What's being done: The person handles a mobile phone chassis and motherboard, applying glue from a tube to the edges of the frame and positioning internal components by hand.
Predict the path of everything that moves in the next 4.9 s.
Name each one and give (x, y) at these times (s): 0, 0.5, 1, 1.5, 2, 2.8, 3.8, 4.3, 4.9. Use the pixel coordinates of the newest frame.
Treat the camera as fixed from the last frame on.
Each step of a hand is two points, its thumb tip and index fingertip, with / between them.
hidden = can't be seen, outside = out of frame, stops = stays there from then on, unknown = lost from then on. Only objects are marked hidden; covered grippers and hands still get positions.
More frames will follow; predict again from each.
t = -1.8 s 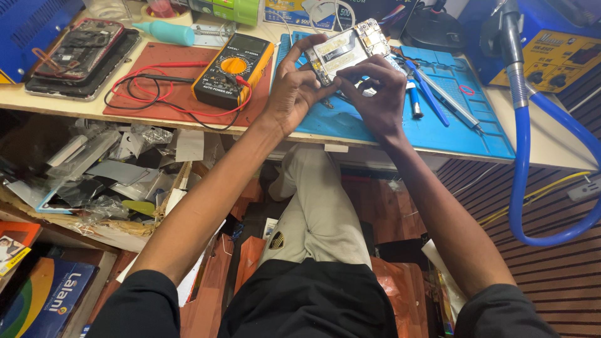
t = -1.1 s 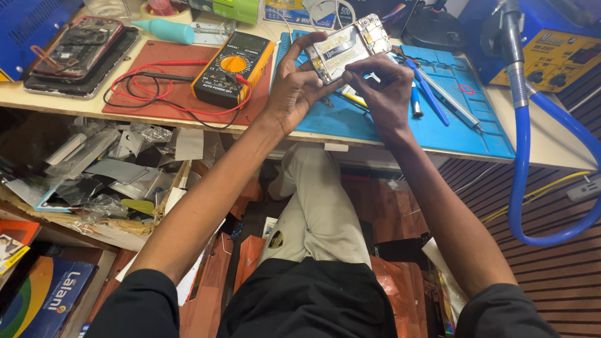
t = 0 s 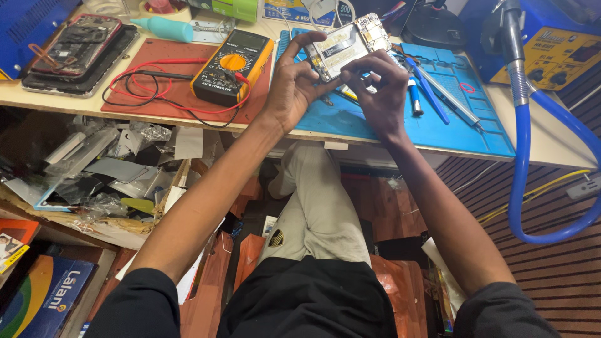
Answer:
left hand: (312, 77)/(321, 34) (310, 77)/(321, 33) (312, 77)/(321, 33) (315, 76)/(322, 34) (320, 78)/(322, 35) (318, 77)/(322, 35) (316, 76)/(321, 35) (330, 83)/(323, 34) (326, 82)/(319, 35)
right hand: (344, 74)/(345, 70) (339, 83)/(338, 73) (336, 84)/(336, 74) (335, 85)/(337, 76) (335, 85)/(336, 77) (334, 85)/(336, 76) (339, 82)/(339, 75) (339, 79)/(340, 73) (351, 76)/(351, 61)

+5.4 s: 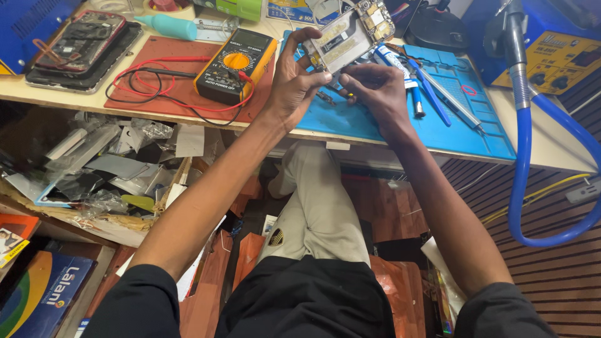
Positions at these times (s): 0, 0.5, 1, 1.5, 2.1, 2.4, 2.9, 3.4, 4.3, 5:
opened phone chassis with motherboard: (348, 38) (359, 40) (356, 41) (353, 42) (356, 43) (357, 43) stops
left hand: (329, 80)/(316, 33) (335, 85)/(326, 40) (332, 82)/(322, 38) (331, 81)/(320, 39) (331, 79)/(321, 39) (331, 82)/(324, 37) (332, 85)/(323, 40) (333, 82)/(327, 37) (339, 72)/(332, 30) (340, 82)/(334, 35)
right hand: (341, 79)/(341, 75) (345, 78)/(346, 78) (363, 65)/(359, 69) (361, 66)/(356, 68) (360, 66)/(356, 68) (369, 60)/(358, 68) (369, 60)/(360, 68) (371, 57)/(361, 67) (375, 56)/(365, 62) (376, 61)/(371, 59)

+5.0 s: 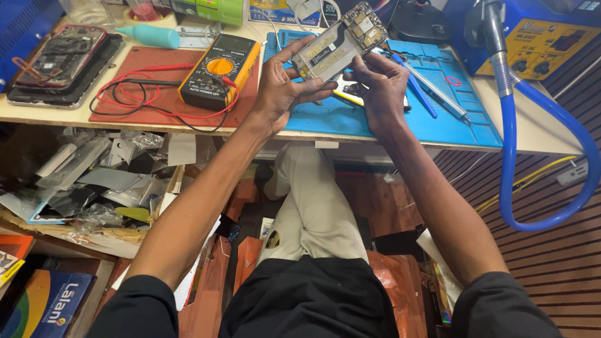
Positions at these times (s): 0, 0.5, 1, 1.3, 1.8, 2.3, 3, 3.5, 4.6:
opened phone chassis with motherboard: (339, 45) (340, 45) (309, 84) (307, 89) (307, 87) (310, 88) stops
left hand: (322, 82)/(313, 36) (328, 87)/(316, 39) (311, 57)/(327, 54) (321, 77)/(321, 62) (322, 77)/(318, 59) (329, 79)/(322, 60) (328, 78)/(320, 43) (327, 83)/(323, 43) (327, 76)/(322, 38)
right hand: (356, 59)/(352, 57) (367, 49)/(358, 48) (337, 73)/(327, 75) (331, 81)/(323, 80) (334, 72)/(325, 72) (336, 71)/(330, 66) stops

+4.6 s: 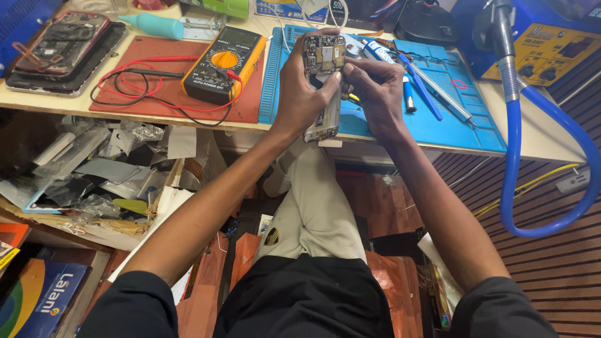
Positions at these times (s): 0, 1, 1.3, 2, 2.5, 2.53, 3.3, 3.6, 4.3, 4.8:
opened phone chassis with motherboard: (323, 86) (323, 86) (317, 82) (291, 61) (303, 76) (305, 75) (328, 84) (331, 82) (332, 84) (327, 82)
left hand: (338, 75)/(334, 35) (340, 77)/(338, 34) (331, 69)/(312, 18) (298, 42)/(272, 11) (314, 56)/(290, 24) (315, 58)/(291, 25) (343, 72)/(331, 31) (345, 73)/(333, 29) (343, 70)/(328, 31) (344, 67)/(327, 34)
right hand: (349, 68)/(341, 61) (349, 67)/(339, 67) (351, 68)/(339, 60) (333, 94)/(321, 82) (346, 102)/(342, 101) (347, 101)/(343, 102) (354, 68)/(347, 64) (355, 65)/(348, 63) (360, 65)/(350, 60) (351, 71)/(347, 60)

